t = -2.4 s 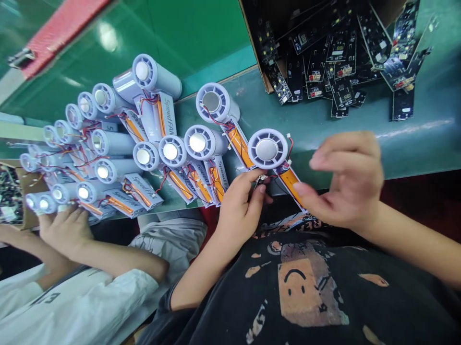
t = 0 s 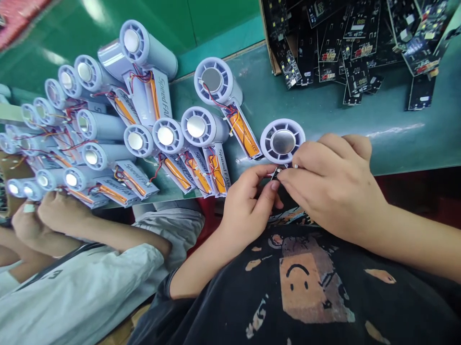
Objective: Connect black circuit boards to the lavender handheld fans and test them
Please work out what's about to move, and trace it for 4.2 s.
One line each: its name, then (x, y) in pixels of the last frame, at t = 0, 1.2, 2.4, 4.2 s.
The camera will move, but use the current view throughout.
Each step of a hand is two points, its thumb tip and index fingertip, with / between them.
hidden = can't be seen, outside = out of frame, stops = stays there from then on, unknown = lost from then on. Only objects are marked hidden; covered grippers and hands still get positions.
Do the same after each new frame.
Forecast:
black circuit board: (275, 176) (277, 177) (269, 170) (281, 184)
right hand: (287, 171)/(292, 186) (289, 167)/(291, 137) (287, 173)/(282, 181) (278, 197)/(297, 193)

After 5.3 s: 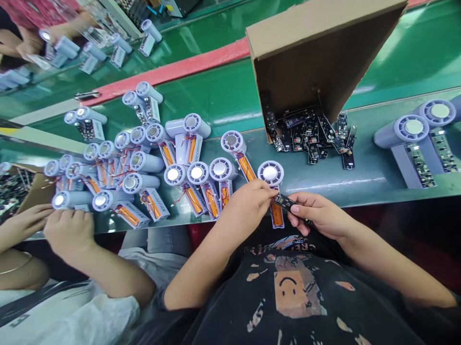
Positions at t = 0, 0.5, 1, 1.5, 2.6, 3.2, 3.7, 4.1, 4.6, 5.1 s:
lavender handheld fan: (273, 185) (275, 185) (273, 183) (273, 182) (277, 184) (279, 185) (277, 185) (279, 186) (284, 188) (283, 189)
black circuit board: (292, 208) (290, 208) (288, 196) (288, 196) (295, 188) (294, 189) (293, 188) (293, 190) (301, 193) (302, 195)
left hand: (271, 194)/(280, 195) (271, 193)/(276, 193) (263, 199)/(269, 192) (261, 192)/(270, 183) (274, 192)/(274, 168) (275, 190)/(275, 168) (275, 189)/(275, 169) (275, 188)/(277, 169) (284, 190)/(288, 185) (287, 191)/(290, 187)
right hand: (288, 208)/(289, 213) (282, 203)/(288, 209) (283, 194)/(292, 201) (282, 194)/(291, 201) (299, 191)/(292, 184) (296, 193)/(289, 189) (297, 195)/(291, 180) (297, 198)/(290, 177) (313, 201)/(310, 187) (315, 201)/(314, 195)

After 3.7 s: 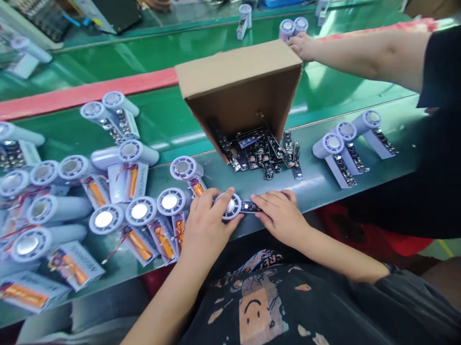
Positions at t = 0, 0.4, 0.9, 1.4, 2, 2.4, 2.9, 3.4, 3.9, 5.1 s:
black circuit board: (253, 206) (255, 209) (260, 210) (261, 209) (259, 208) (258, 210) (258, 213) (261, 211) (261, 211) (265, 214)
left hand: (235, 210)/(232, 190) (235, 209)/(234, 190) (244, 210)/(247, 203) (247, 211)/(249, 205) (247, 214)/(249, 204) (246, 216)/(252, 205) (246, 216)/(251, 209) (247, 218)/(251, 210) (247, 216)/(252, 209) (256, 215)/(263, 213)
right hand: (257, 212)/(250, 198) (258, 215)/(248, 196) (272, 215)/(267, 201) (274, 215)/(272, 209) (275, 214)/(273, 211) (273, 216)/(275, 216) (272, 218)/(273, 217) (276, 216)/(273, 211) (277, 216)/(274, 212) (279, 217)/(273, 207)

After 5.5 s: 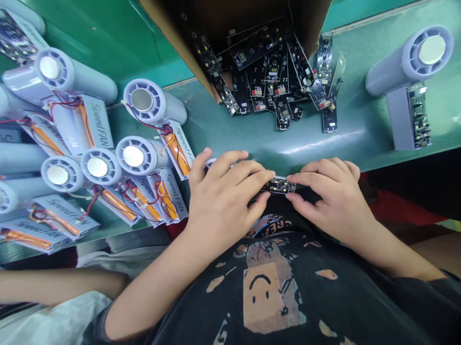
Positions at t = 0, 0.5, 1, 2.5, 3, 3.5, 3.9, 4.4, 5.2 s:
lavender handheld fan: (241, 179) (246, 167) (226, 157) (267, 171) (428, 88) outside stops
black circuit board: (274, 185) (276, 175) (256, 166) (321, 176) (428, 120) hidden hidden hidden hidden
lavender handheld fan: (161, 120) (161, 120) (161, 120) (161, 120) (161, 120) (161, 120) (169, 126) (252, 159) (244, 160)
left hand: (265, 185)/(271, 179) (267, 184)/(273, 181) (236, 186)/(244, 167) (241, 197)/(228, 146) (180, 205)/(167, 179) (163, 209)/(158, 191) (170, 199)/(168, 181) (241, 176)/(249, 163) (222, 213)/(203, 179)
right hand: (290, 189)/(287, 183) (287, 188)/(288, 186) (279, 185)/(279, 183) (281, 194)/(280, 174) (391, 129)/(393, 120) (330, 157)/(331, 128) (194, 185)/(190, 168) (305, 159)/(288, 154) (321, 86)/(299, 107)

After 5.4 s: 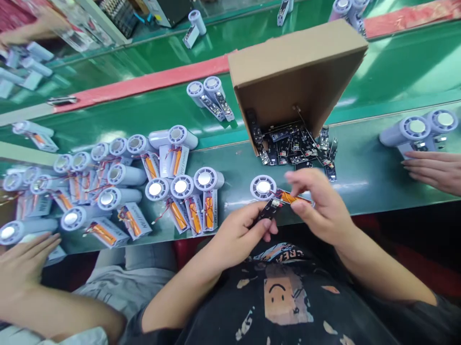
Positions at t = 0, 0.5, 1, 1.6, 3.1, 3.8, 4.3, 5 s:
black circuit board: (268, 211) (255, 216) (269, 204) (262, 215) (252, 208) (254, 212) (253, 216) (254, 218)
left hand: (268, 221)/(276, 211) (265, 219)/(264, 218) (261, 204)/(268, 199) (269, 217)/(271, 214) (262, 209)/(261, 213) (264, 216)/(262, 208) (250, 224)/(258, 206) (252, 224)/(264, 206)
right hand: (295, 199)/(286, 181) (280, 194)/(277, 198) (279, 194)/(281, 198) (275, 204)/(272, 209) (267, 209)/(265, 210) (272, 208)/(270, 212) (265, 207)/(266, 215) (264, 208)/(264, 213)

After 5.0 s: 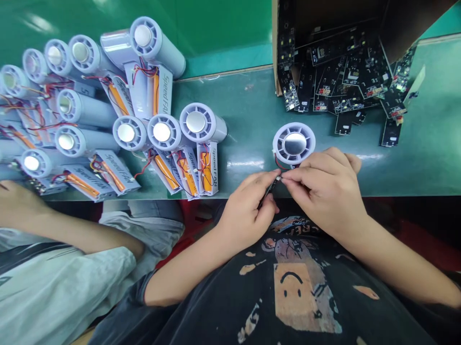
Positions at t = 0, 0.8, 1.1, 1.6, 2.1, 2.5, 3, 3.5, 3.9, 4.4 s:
black circuit board: (271, 187) (270, 184) (265, 182) (269, 170) (271, 172) (269, 172) (275, 169) (276, 168) (275, 167) (277, 171)
left hand: (267, 195)/(287, 173) (266, 197)/(283, 169) (266, 189)/(276, 170) (273, 177)/(273, 178) (273, 177)/(274, 162) (278, 182)/(278, 184) (277, 179)/(279, 165) (275, 177)/(285, 161) (275, 177)/(284, 160) (277, 179)/(286, 166)
right hand: (286, 175)/(284, 182) (293, 175)/(283, 158) (287, 165)/(270, 168) (280, 177)/(272, 174) (287, 165)/(287, 173) (288, 178)/(280, 183) (285, 173)/(287, 180) (295, 158)/(295, 173) (294, 159)/(294, 173) (292, 159)/(288, 159)

